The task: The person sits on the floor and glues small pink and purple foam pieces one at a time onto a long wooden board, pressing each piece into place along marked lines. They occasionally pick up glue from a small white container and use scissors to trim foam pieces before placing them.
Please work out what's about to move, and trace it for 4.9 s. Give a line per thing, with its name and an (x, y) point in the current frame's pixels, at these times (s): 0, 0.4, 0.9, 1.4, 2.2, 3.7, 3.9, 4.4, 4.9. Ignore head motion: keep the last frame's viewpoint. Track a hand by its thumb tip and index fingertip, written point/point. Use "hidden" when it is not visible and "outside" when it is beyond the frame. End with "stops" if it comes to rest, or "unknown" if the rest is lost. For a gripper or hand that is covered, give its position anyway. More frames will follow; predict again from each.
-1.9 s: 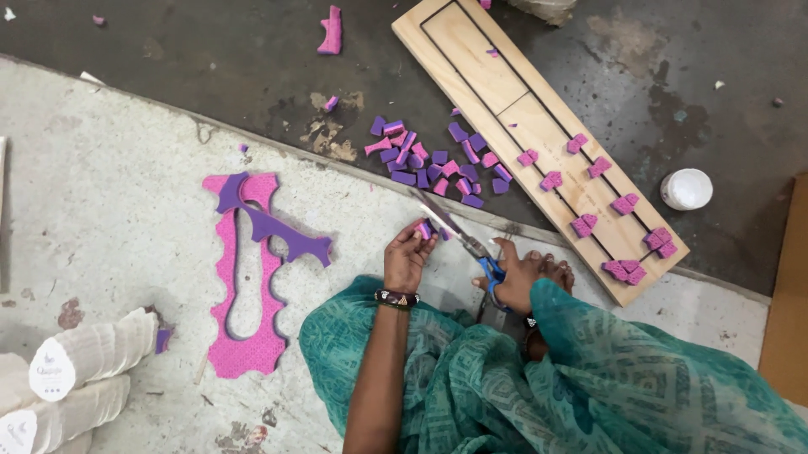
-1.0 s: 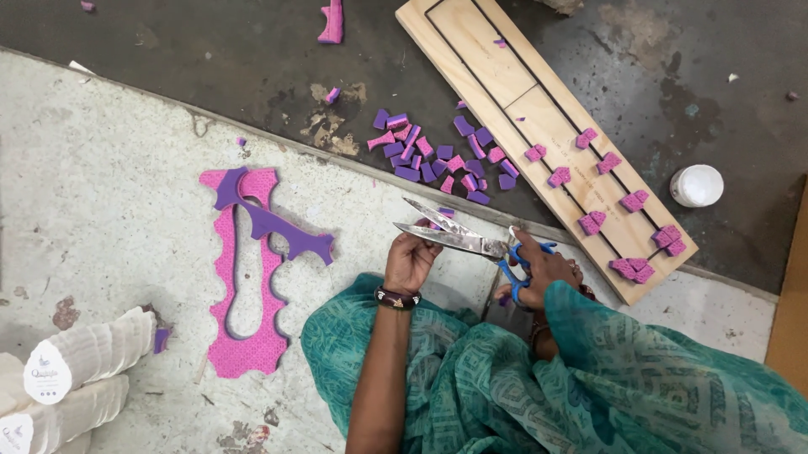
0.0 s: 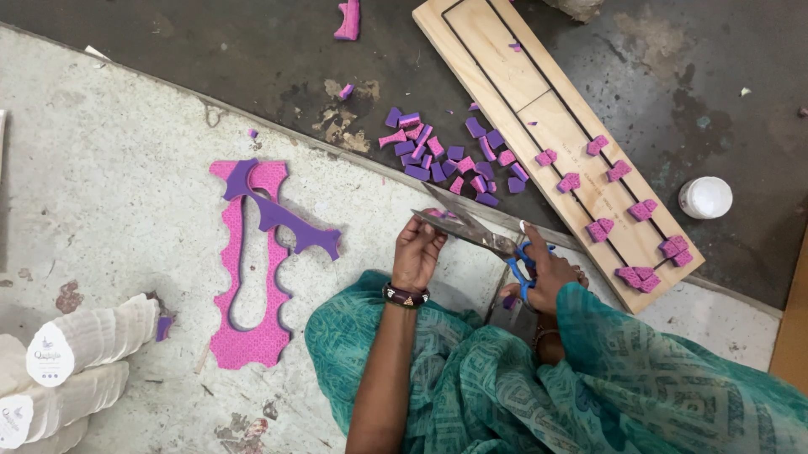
blue-handled scissors: (492, 241) (490, 243) (490, 241) (498, 230) (462, 266) stops
small pink and purple foam piece: (433, 214) (442, 221) (446, 225) (419, 214) (413, 228) (470, 228) (479, 234) (482, 235) (486, 240)
left hand: (429, 228)/(430, 213) (437, 233)/(438, 215) (439, 236)/(441, 218) (418, 224)/(413, 205) (411, 232)/(411, 216) (463, 236)/(465, 220) (472, 242)/(476, 226) (477, 241)/(484, 226) (479, 243)/(487, 231)
right hand: (506, 293)/(529, 228) (503, 293)/(526, 228) (500, 293)/(522, 227) (505, 276)/(535, 223) (517, 247)/(528, 199) (609, 223)/(604, 207) (524, 257)/(513, 232) (518, 259)/(491, 233) (518, 256)/(489, 231)

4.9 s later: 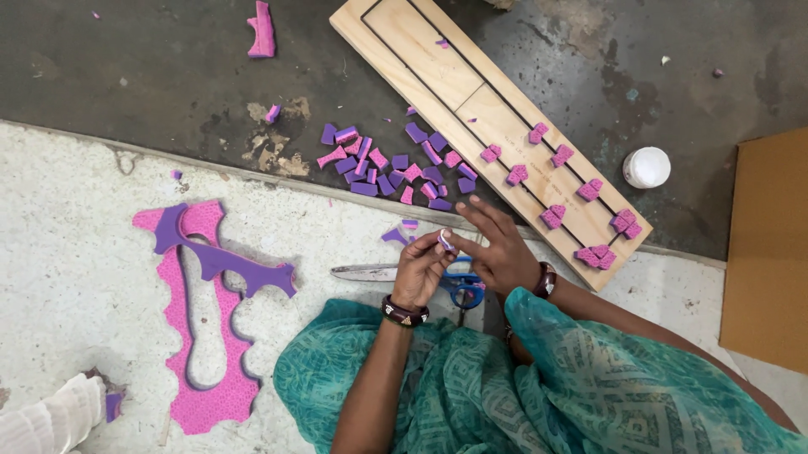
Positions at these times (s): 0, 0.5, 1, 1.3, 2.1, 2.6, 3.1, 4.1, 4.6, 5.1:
small pink and purple foam piece: (446, 242) (445, 245) (451, 235) (467, 139) (488, 88) stops
left hand: (439, 246)/(445, 233) (440, 251)/(447, 237) (440, 241)/(445, 229) (452, 153)/(455, 138) (471, 106)/(471, 96) (468, 106)/(469, 82) (468, 106)/(470, 101) (366, 199)/(361, 201) (371, 215)/(368, 209) (352, 191)/(349, 186)
right hand: (479, 254)/(446, 235) (476, 253)/(445, 243) (518, 215)/(495, 187) (573, 202)/(576, 166) (590, 173)/(592, 144) (586, 171)/(586, 143) (583, 170)/(583, 145) (547, 196)/(539, 169) (647, 190)/(666, 173) (638, 179)/(658, 168)

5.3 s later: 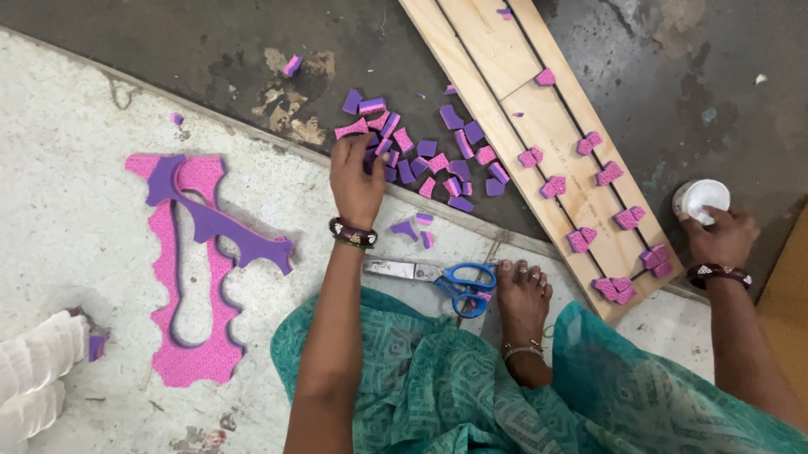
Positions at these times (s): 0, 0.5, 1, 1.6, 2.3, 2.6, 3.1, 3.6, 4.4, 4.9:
narrow pink and purple foam piece: (372, 153) (376, 138) (388, 147) (397, 151) (364, 221) stops
purple-topped foam block: (352, 102) (352, 102) (352, 102) (352, 102) (352, 102) (353, 101) (305, 109) stops
small pink and purple foam piece: hidden hidden hidden hidden hidden hidden (390, 156) (406, 163) (468, 240) (470, 244)
left hand: (378, 158)/(372, 137) (374, 153)/(372, 128) (381, 155)/(381, 139) (385, 152)/(393, 139) (346, 117)/(340, 97) (353, 116)/(347, 96) (388, 161)/(387, 149) (393, 170)/(394, 152) (451, 230)/(463, 216) (454, 233)/(465, 220)
right hand: (678, 210)/(702, 200) (726, 210)/(730, 198) (710, 221)/(710, 214) (742, 191)/(752, 174) (670, 198)/(682, 178) (668, 197)/(677, 177) (661, 209)/(674, 188) (627, 220)/(630, 199) (499, 263)/(470, 228) (504, 261)/(477, 242)

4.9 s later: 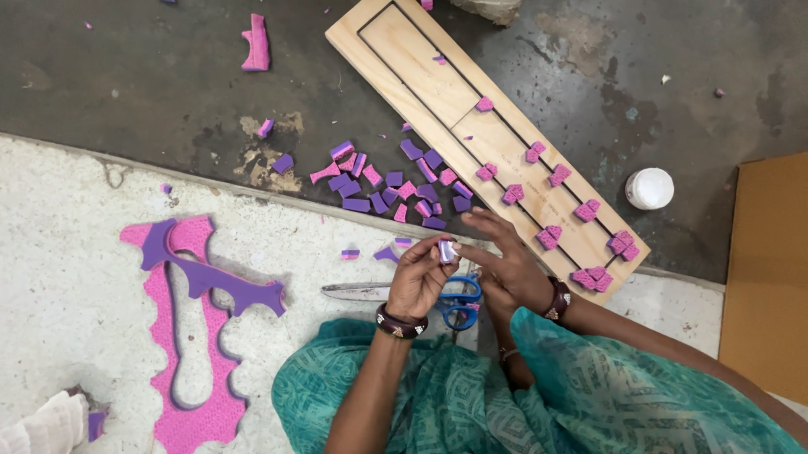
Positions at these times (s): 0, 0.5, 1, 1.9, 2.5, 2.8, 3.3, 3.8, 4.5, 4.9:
small pink and purple foam piece: (447, 252) (450, 252) (459, 141) (490, 87) (483, 98) (488, 90) stops
small pink and purple foam piece: hidden hidden hidden hidden hidden hidden hidden hidden (441, 205) (457, 219)
left hand: (435, 251)/(443, 238) (435, 253)/(445, 240) (435, 157)/(440, 144) (464, 102)/(470, 108) (460, 103)/(463, 113) (472, 85)/(482, 92) (366, 189)/(356, 192) (415, 217)/(408, 212) (432, 208)/(440, 188) (446, 219)/(455, 204)
right hand: (484, 266)/(455, 251) (488, 259)/(458, 239) (545, 220)/(547, 176) (556, 264)/(548, 230) (554, 260)/(548, 226) (568, 241)/(569, 208) (561, 220)/(559, 184) (533, 271)/(527, 240) (502, 246)/(481, 202) (491, 243)/(456, 208)

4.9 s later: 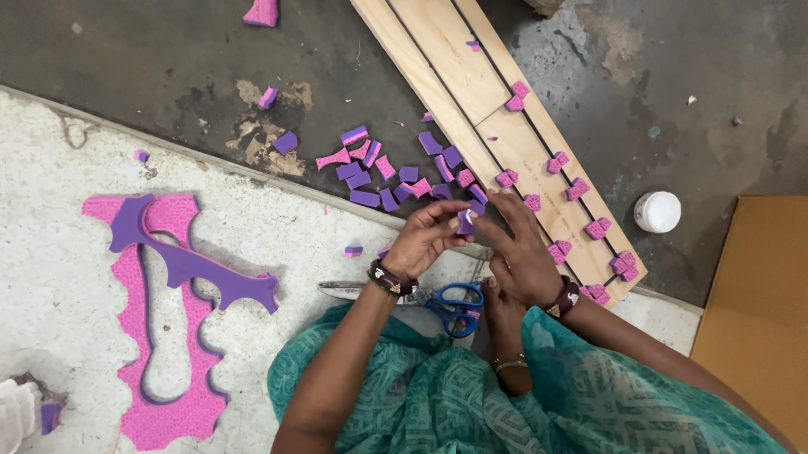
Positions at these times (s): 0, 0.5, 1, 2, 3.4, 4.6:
small pink and purple foam piece: (466, 222) (463, 226) (465, 233) (472, 216) (509, 92) (501, 94)
left hand: (454, 221)/(465, 206) (452, 224)/(462, 210) (451, 232)/(463, 219) (446, 215)/(453, 199) (466, 96)/(475, 97) (465, 91)/(464, 89)
right hand: (501, 254)/(473, 216) (497, 259)/(469, 230) (492, 253)/(466, 226) (515, 268)/(491, 245) (575, 258)/(575, 234) (581, 260)/(581, 235)

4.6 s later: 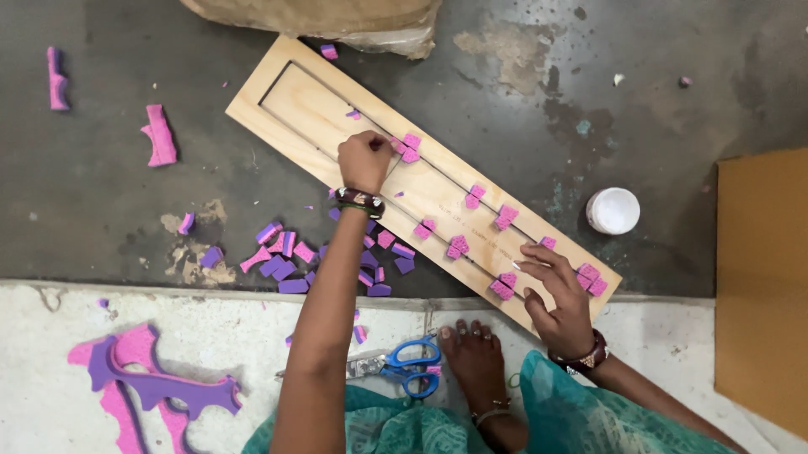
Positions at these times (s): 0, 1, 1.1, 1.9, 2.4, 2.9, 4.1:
blue-handled scissors: (371, 366) (371, 366) (371, 366) (371, 366) (371, 366) (371, 366) (383, 345)
small white glue container: (614, 211) (614, 211) (614, 211) (614, 211) (614, 211) (609, 192) (539, 156)
left hand: (386, 142)/(385, 140) (410, 127)/(399, 120) (409, 124)/(390, 117) (283, 346)/(287, 339) (243, 383)/(260, 376) (307, 343)/(303, 340) (305, 261)/(307, 247)
right hand: (530, 291)/(520, 266) (537, 273)/(527, 248) (536, 267)/(527, 243) (384, 327)/(353, 315) (512, 217)/(504, 189) (459, 309)/(457, 291) (436, 334)/(400, 308)

